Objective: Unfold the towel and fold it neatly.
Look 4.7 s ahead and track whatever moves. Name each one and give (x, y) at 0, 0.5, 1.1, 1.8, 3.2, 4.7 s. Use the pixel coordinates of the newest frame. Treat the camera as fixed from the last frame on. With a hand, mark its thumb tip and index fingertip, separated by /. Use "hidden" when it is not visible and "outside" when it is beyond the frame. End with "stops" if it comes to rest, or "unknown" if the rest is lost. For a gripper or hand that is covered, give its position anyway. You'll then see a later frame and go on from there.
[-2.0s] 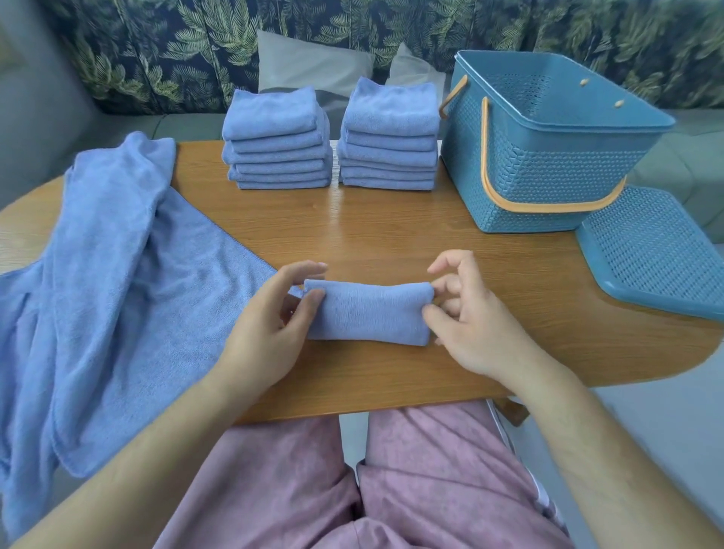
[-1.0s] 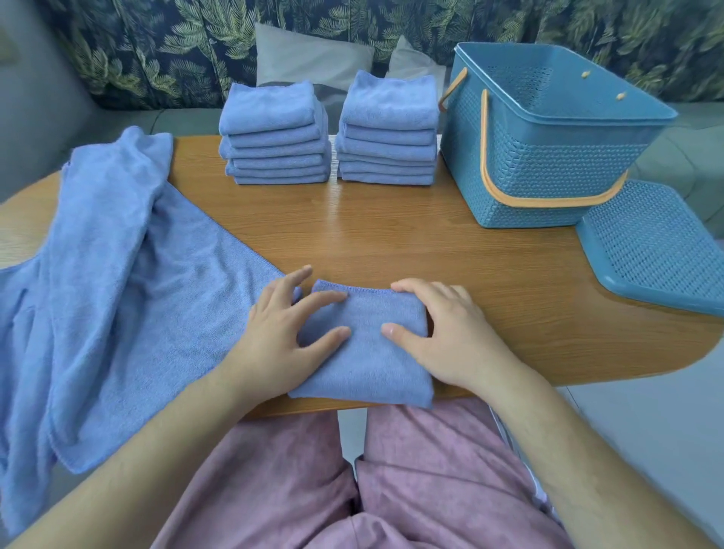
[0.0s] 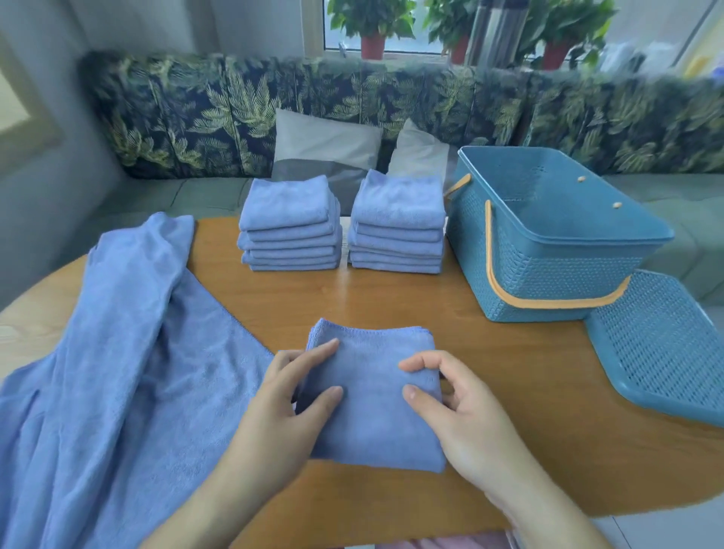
blue towel: (371, 394) (303, 171) (290, 205) (284, 193) stops
blue towel: (181, 408) (181, 408) (181, 408) (181, 408) (237, 355) (334, 413)
left hand: (336, 389)/(342, 348) (273, 163)/(274, 139) (282, 199)/(281, 188) (198, 223)/(212, 229) (239, 354)/(240, 354) (273, 381)/(277, 378)
right hand: (408, 391)/(402, 372) (327, 167)/(324, 145) (293, 200)/(295, 185) (218, 223)/(218, 226) (275, 328)/(268, 338) (389, 362)/(386, 369)

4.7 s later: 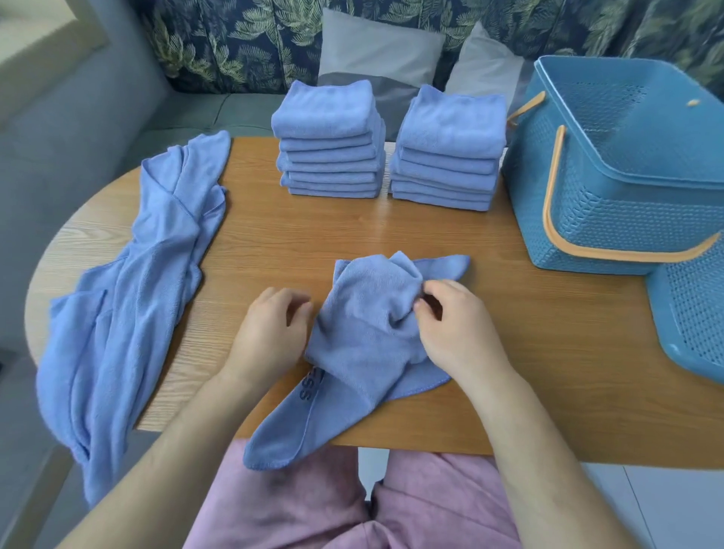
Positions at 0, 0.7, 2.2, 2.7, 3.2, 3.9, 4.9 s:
blue towel: (362, 340) (361, 315) (356, 326) (352, 330) (350, 331) (310, 126) (332, 111)
left hand: (306, 303)/(310, 301) (331, 236)/(316, 239) (312, 259)/(320, 272) (274, 266)/(257, 262) (266, 281)/(261, 272) outside outside
right hand: (420, 298)/(416, 305) (425, 249)/(439, 251) (408, 283)/(410, 290) (438, 303)/(444, 272) (436, 284)/(427, 271) outside outside

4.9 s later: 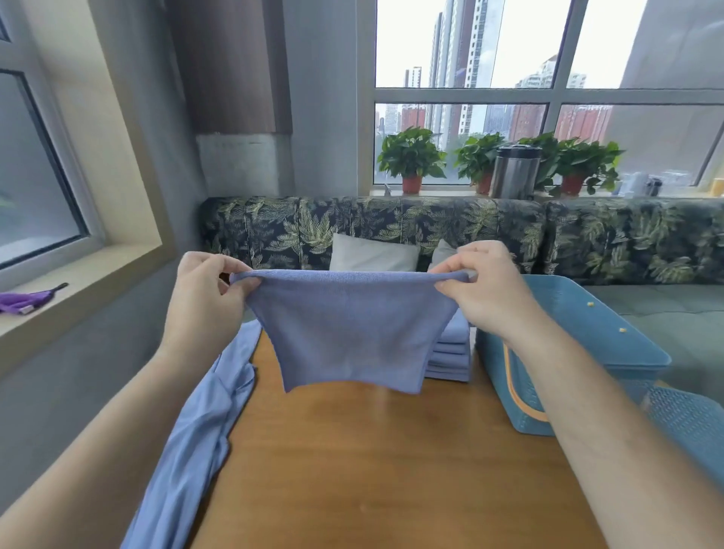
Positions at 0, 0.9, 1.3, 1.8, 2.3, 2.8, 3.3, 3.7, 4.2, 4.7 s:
blue towel: (351, 326) (361, 433) (363, 436) (362, 448) (363, 476) (364, 504) (370, 510) (360, 509) (349, 490) (355, 491)
left hand: (251, 278)/(253, 278) (277, 483)/(280, 482) (276, 480)/(273, 501) (339, 477)/(337, 465) (355, 513)/(344, 477) (357, 482)/(348, 444) (363, 440)/(363, 416) (325, 431)/(321, 419) (306, 420)/(308, 418) (298, 411)/(294, 410)
right hand: (440, 281)/(431, 278) (457, 479)/(448, 471) (462, 472)/(447, 472) (395, 471)/(401, 449) (370, 510)/(381, 466) (366, 488)/(376, 448) (373, 433)/(372, 407) (370, 438)/(370, 418) (388, 431)/(393, 424) (415, 419)/(419, 416)

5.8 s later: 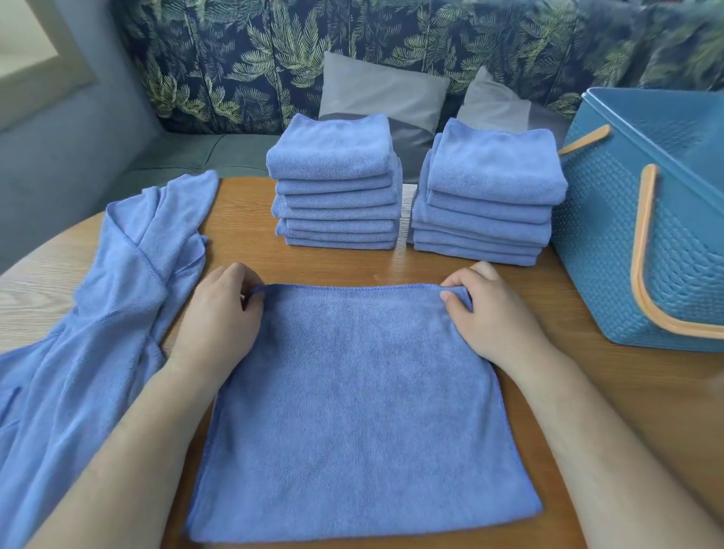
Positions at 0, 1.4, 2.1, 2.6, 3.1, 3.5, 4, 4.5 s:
blue towel: (362, 405) (377, 391) (377, 380) (388, 472) (383, 386) (378, 383) (375, 389) (368, 387)
left hand: (254, 295)/(256, 291) (200, 230)/(192, 215) (173, 370)/(165, 376) (214, 420)/(217, 424) (275, 317)/(278, 316) (271, 315)/(272, 313) (382, 371)/(388, 328) (326, 366)/(311, 313)
right hand: (445, 294)/(443, 291) (540, 228)/(570, 191) (585, 413)/(586, 410) (565, 462)/(569, 442) (496, 348)/(481, 346) (491, 353)/(478, 338) (388, 373)/(398, 328) (425, 377)/(453, 331)

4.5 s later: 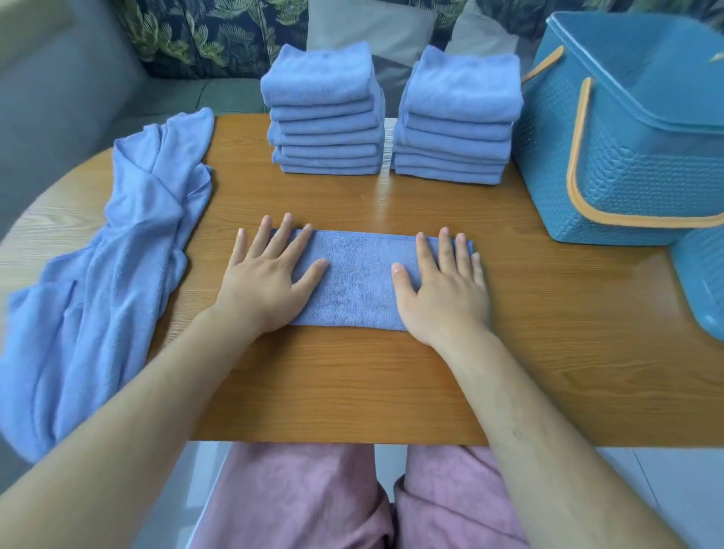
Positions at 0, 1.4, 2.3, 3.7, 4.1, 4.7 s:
blue towel: (356, 280) (387, 303) (388, 311) (401, 334) (403, 325) (410, 324)
left hand: (321, 261)/(307, 224) (368, 305)/(378, 266) (378, 392)/(377, 369) (359, 357)/(367, 320) (365, 352)/(366, 310) (382, 352)/(394, 312)
right hand: (401, 267)/(426, 235) (393, 323)/(406, 277) (413, 399)/(409, 365) (437, 367)/(441, 296) (453, 329)/(440, 293) (429, 342)/(437, 293)

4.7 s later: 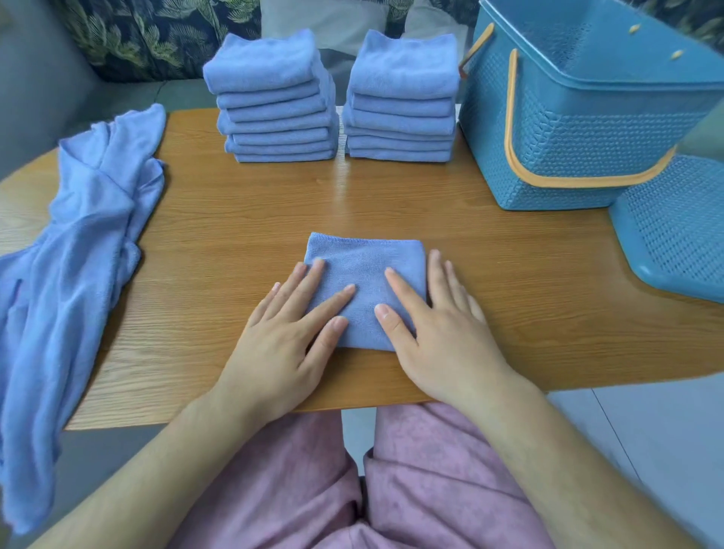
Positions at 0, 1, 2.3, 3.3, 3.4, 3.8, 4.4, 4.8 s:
blue towel: (364, 292) (392, 91) (405, 48) stops
blue towel: (77, 266) (77, 266) (77, 266) (67, 230) (93, 218) (239, 245) (323, 296) (327, 294)
left hand: (336, 319)/(349, 283) (359, 107)/(362, 73) (197, 169)/(215, 164) (76, 202)/(85, 218) (113, 196)/(120, 190) (290, 215)/(299, 187) (309, 252)/(293, 279) (317, 266)/(299, 283)
right hand: (383, 307)/(390, 262) (419, 108)/(426, 53) (213, 170)/(210, 151) (146, 156)/(157, 169) (161, 141)/(173, 161) (286, 195)/(307, 211) (384, 247)/(396, 265) (383, 254)/(393, 271)

